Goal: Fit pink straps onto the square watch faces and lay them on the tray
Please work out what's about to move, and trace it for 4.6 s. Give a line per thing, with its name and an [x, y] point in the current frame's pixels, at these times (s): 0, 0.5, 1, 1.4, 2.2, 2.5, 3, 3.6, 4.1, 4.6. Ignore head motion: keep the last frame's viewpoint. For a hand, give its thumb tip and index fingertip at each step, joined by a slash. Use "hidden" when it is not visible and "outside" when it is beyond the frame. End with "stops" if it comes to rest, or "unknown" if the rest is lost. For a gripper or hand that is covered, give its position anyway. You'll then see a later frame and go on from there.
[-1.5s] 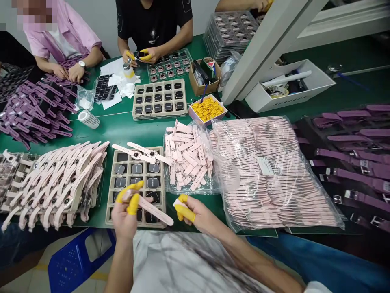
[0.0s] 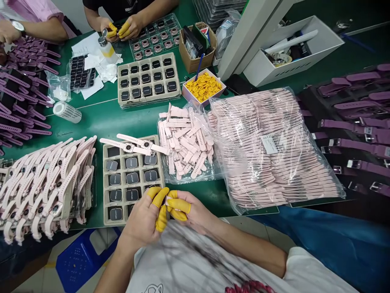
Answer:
square smartwatch with pink case: [165, 201] [154, 200] [124, 168] [107, 150] [112, 152] stops
square smartwatch with pink case: [150, 160] [150, 160] [150, 160] [150, 160] [147, 158] [146, 174] [149, 198] [152, 199] [151, 200] [154, 197]
pink watch strap: hidden hidden hidden [194, 153] [194, 173] [174, 184] [154, 201] [157, 201] [157, 201] [159, 199]
left hand: [163, 210]/[169, 190] [140, 209]/[153, 189] unknown
right hand: [167, 200]/[171, 206] [166, 207]/[175, 210] [191, 153]/[194, 146] [192, 153]/[195, 153] [191, 170]/[189, 170] [170, 184]/[168, 187] [151, 204]/[156, 209] [153, 201]/[157, 208] [153, 204]/[160, 209] [157, 199]/[160, 206]

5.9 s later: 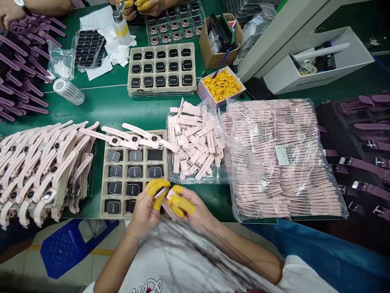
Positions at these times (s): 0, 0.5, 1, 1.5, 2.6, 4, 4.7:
square smartwatch with pink case: [162, 194] [164, 194] [167, 196] [161, 197] [153, 154] stops
square smartwatch with pink case: [135, 155] [135, 155] [135, 155] [135, 155] [135, 154] [157, 189] [154, 192]
pink watch strap: hidden hidden hidden hidden [182, 153] [162, 195] [162, 194]
left hand: [158, 198]/[167, 184] [162, 200]/[171, 183] [165, 206]/[172, 183] [149, 206]/[161, 185] [136, 150]/[138, 149] [153, 198]/[161, 181] [153, 202]/[158, 185]
right hand: [172, 193]/[175, 201] [169, 197]/[170, 204] [169, 195]/[171, 202] [166, 206]/[172, 208] [183, 153]/[182, 152] [160, 193]/[161, 199] [157, 196]/[158, 200]

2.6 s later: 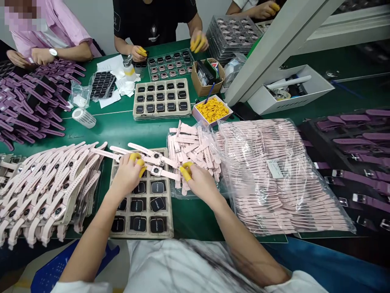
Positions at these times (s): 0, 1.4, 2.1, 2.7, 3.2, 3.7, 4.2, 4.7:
square smartwatch with pink case: [140, 170] [159, 204] [157, 207] [156, 201] [165, 208] [164, 213] [149, 199] [138, 171]
pink watch strap: [183, 168] [165, 208] [165, 208] hidden hidden hidden hidden hidden
left hand: [141, 167]/[143, 166] [157, 212]/[164, 194] [157, 216]/[161, 199] [156, 205]/[158, 192] [162, 214]/[170, 198] [161, 222]/[170, 202] [123, 199]/[140, 194] [125, 169]/[127, 168]
right hand: [183, 169]/[183, 168] [163, 206]/[164, 212] [161, 209]/[161, 214] [171, 209]/[172, 216] [168, 210]/[169, 217] [165, 214]/[170, 221] [180, 196]/[180, 199] [203, 159]/[201, 156]

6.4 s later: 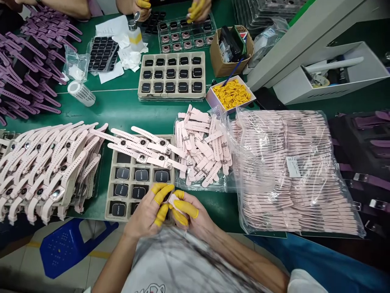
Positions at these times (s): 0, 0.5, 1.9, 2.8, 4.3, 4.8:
square smartwatch with pink case: [168, 196] [164, 200] [180, 198] [123, 163] [119, 159] [119, 159]
square smartwatch with pink case: [161, 176] [161, 176] [161, 176] [161, 176] [164, 196] [167, 197]
pink watch strap: hidden hidden hidden [206, 157] [170, 204] [171, 204]
left hand: [165, 206]/[174, 187] [163, 210]/[169, 192] [172, 209]/[181, 188] [110, 166]/[118, 166] [161, 203]/[169, 189] [162, 205]/[173, 189]
right hand: [173, 201]/[172, 206] [170, 204]/[169, 210] [180, 201]/[179, 209] [203, 161]/[205, 153] [172, 204]/[171, 208] [169, 203]/[169, 212]

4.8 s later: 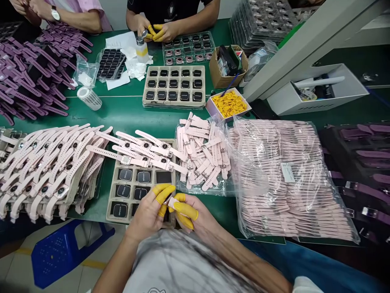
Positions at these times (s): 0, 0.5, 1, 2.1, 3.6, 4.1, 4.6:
square smartwatch with pink case: [169, 198] [170, 196] [168, 202] [174, 197] [165, 176] stops
square smartwatch with pink case: [144, 177] [144, 177] [144, 177] [144, 177] [144, 177] [141, 176] [169, 196]
pink watch strap: hidden hidden hidden hidden [195, 153] [235, 148] [172, 205]
left hand: [165, 204]/[175, 188] [166, 204]/[175, 186] [166, 210]/[176, 193] [170, 205]/[180, 188] [138, 185]/[140, 183] [139, 181]/[140, 180] [166, 202]/[176, 188]
right hand: [172, 202]/[171, 211] [175, 197]/[176, 206] [169, 201]/[174, 211] [179, 202]/[181, 209] [194, 153]/[197, 154] [227, 148]/[229, 147] [169, 207]/[168, 211]

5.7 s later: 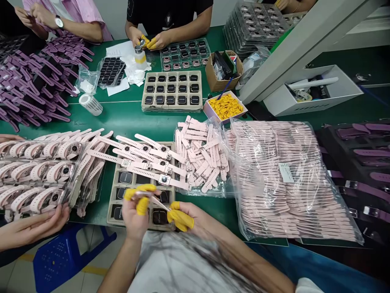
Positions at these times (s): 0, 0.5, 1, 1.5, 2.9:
square smartwatch with pink case: [141, 195] [173, 199] [177, 201] [174, 205] [145, 180]
left hand: [148, 196]/[146, 192] [169, 205]/[180, 189] [172, 211]/[181, 191] [176, 213]/[184, 194] [120, 186]/[121, 184]
right hand: [170, 212]/[173, 220] [173, 205]/[177, 213] [180, 202]/[181, 211] [178, 204]/[179, 212] [183, 142]/[188, 140]

